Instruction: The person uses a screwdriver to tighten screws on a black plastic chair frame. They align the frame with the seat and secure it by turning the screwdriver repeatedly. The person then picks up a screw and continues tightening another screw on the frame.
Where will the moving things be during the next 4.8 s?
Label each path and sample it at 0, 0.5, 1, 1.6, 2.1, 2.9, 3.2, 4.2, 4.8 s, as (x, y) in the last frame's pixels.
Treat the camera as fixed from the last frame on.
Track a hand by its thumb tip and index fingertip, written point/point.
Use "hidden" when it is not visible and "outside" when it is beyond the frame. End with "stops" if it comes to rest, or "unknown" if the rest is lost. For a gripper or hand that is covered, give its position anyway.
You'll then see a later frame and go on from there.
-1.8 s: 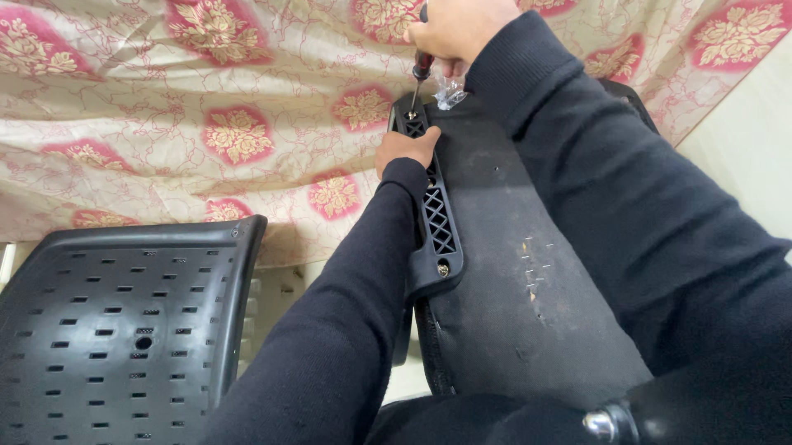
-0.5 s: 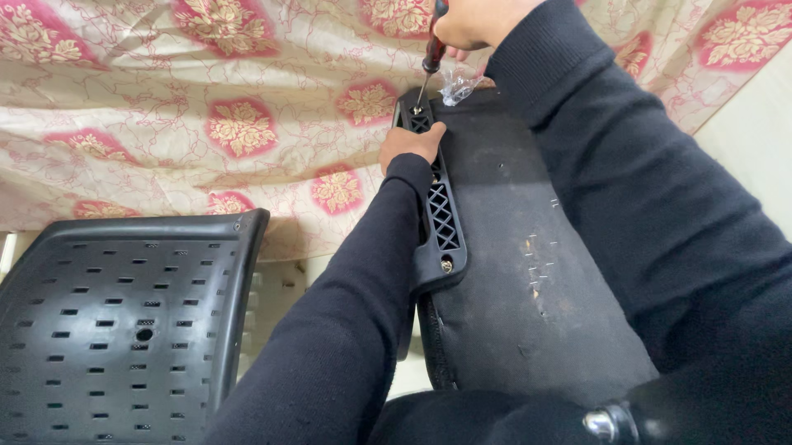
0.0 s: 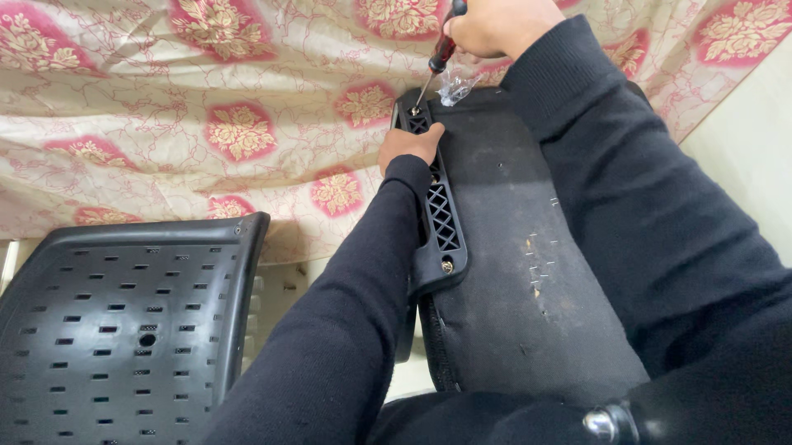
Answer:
screwdriver with red and black handle: (442, 53) (432, 54) (422, 57) (420, 57) (423, 58) (422, 60) (425, 62) (420, 55) (421, 54)
right hand: (448, 23)/(446, 28) (421, 10)/(449, 4) (420, 24)/(417, 22) (414, 14)/(422, 21) (423, 15)/(425, 12) (412, 27)/(429, 21) (415, 33)/(433, 25) (411, 22)/(424, 1) (408, 16)/outside

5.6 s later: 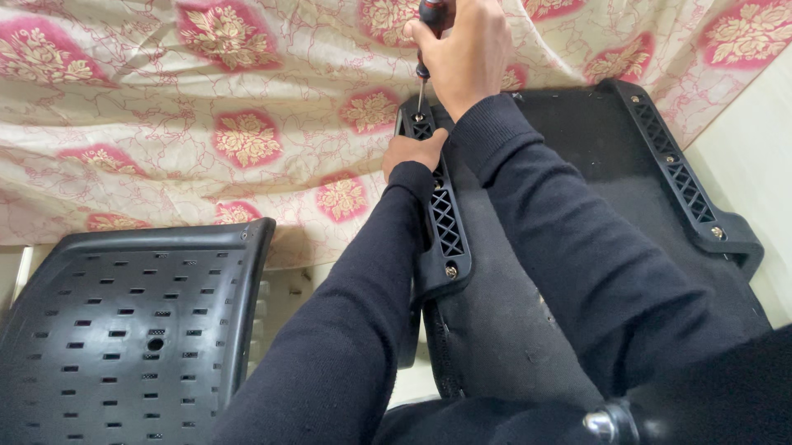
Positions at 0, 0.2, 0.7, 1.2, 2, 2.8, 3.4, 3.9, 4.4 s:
screwdriver with red and black handle: (426, 57) (425, 58) (423, 56) (431, 56) (425, 55) (428, 56) (428, 53) (445, 55) (449, 52)
right hand: (410, 26)/(437, 18) (422, 20)/(435, 8) (408, 19)/(431, 10) (427, 28)/(438, 13) (401, 23)/(427, 13) (420, 20)/(442, 18) (427, 15)/(443, 13) (446, 5)/(466, 30) (453, 49)/(464, 43)

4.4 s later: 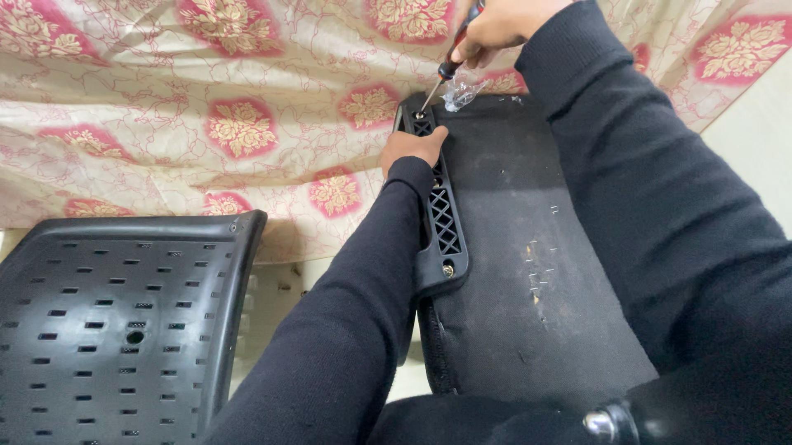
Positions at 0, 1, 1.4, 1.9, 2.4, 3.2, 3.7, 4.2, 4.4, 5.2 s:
screwdriver with red and black handle: (454, 58) (440, 61) (443, 63) (440, 72) (433, 65) (469, 63) (471, 59) (474, 57) (469, 58) (471, 67)
brass-coloured screw: (420, 115) (418, 114) (417, 114) (418, 115) (421, 117) (465, 120) stops
left hand: (444, 133)/(414, 149) (443, 131)/(409, 145) (442, 130)/(407, 145) (442, 133)/(407, 147) (438, 133)/(400, 145) stops
right hand: (459, 54)/(469, 49) (434, 17)/(463, 47) (443, 51)/(449, 29) (425, 37)/(454, 59) (421, 39)/(443, 29) (448, 61)/outside (457, 51)/(487, 1) (475, 33)/(492, 2) (466, 38)/(481, 4) (463, 52)/(486, 25)

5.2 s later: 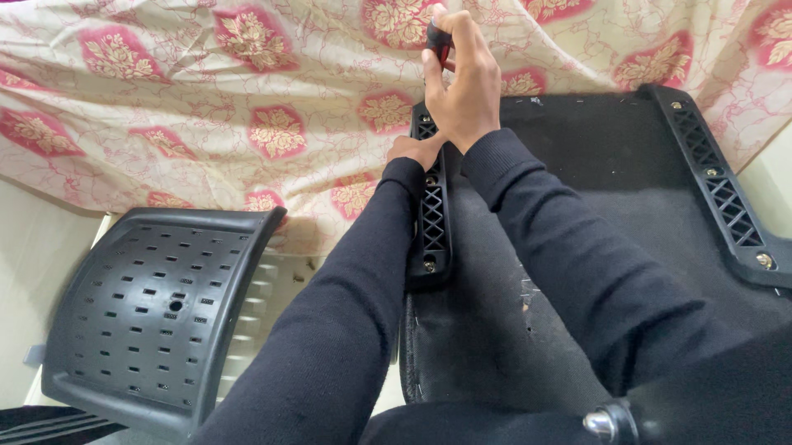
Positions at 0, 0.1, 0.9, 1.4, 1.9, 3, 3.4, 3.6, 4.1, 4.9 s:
screwdriver with red and black handle: (433, 68) (433, 68) (420, 67) (425, 63) (433, 63) (426, 61) (426, 65) (427, 66) (422, 75) (419, 82)
left hand: (454, 133)/(412, 150) (455, 132)/(414, 151) (445, 135)/(412, 148) (452, 133)/(416, 152) (450, 136)/(422, 153) (452, 134)/(427, 149) stops
right hand: (427, 54)/(439, 27) (431, 57)/(440, 25) (406, 59)/(416, 21) (417, 55)/(426, 19) (438, 40)/(451, 17) (417, 38)/(441, 29) (413, 41)/(437, 30) (413, 44)/(437, 28) (409, 67)/(426, 38) (400, 72)/(416, 44)

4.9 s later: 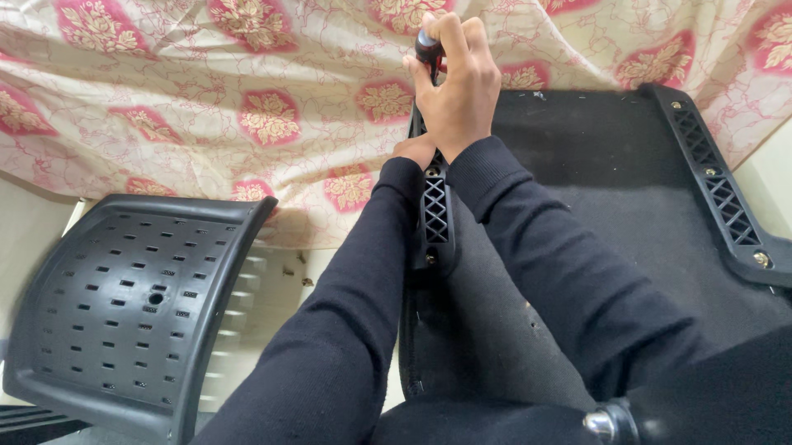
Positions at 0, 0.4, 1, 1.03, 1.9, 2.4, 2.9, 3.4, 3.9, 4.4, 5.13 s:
screwdriver with red and black handle: (428, 70) (434, 67) (438, 59) (438, 57) (435, 47) (436, 47) (428, 53) (434, 54) (434, 56) (434, 58) (427, 54)
left hand: (442, 127)/(428, 142) (444, 127)/(424, 143) (450, 132)/(418, 151) (450, 131)/(417, 151) (451, 82)/(418, 57) (447, 46)/(446, 34) (435, 70)/(422, 48) (438, 73)/(437, 67) (440, 81)/(433, 75) (437, 80)/(431, 77) (438, 89)/(431, 97)
right hand: (409, 60)/(427, 30) (431, 58)/(443, 27) (428, 40)/(455, 16) (431, 39)/(457, 16) (445, 15)/(458, 8) (441, 26)/(445, 36) (427, 46)/(434, 38) (427, 42)/(441, 42) (426, 44)/(438, 47) (430, 56)/(433, 56) (431, 44)/(433, 60)

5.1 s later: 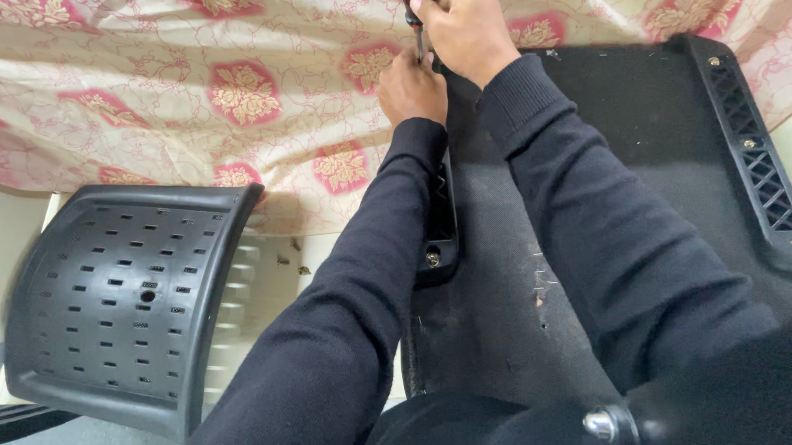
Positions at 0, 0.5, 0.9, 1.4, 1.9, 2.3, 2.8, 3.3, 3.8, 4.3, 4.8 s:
screwdriver with red and black handle: (415, 15) (416, 20) (418, 19) (414, 25) (418, 22) (412, 27) (417, 29) outside (532, 183) (521, 185) (512, 191)
left hand: (428, 55)/(421, 64) (429, 56)/(423, 56) (426, 57)/(421, 63) (427, 56)/(422, 61) (427, 56)/(420, 66) (429, 58)/(420, 66) (425, 61)/(423, 63) (465, 146)/(405, 115) (455, 225)/(433, 223) (411, 217)/(406, 226) (356, 314)/(348, 309)
right hand: (418, 4)/(421, 23) (408, 5)/(419, 4) (429, 7)/(428, 7) (410, 4)/(422, 9) (431, 21)/(425, 16) (403, 3)/(429, 14) (406, 6)/(421, 15) outside/(546, 5) (520, 161)/(517, 165) (499, 174)/(506, 167) (487, 181)/(498, 171)

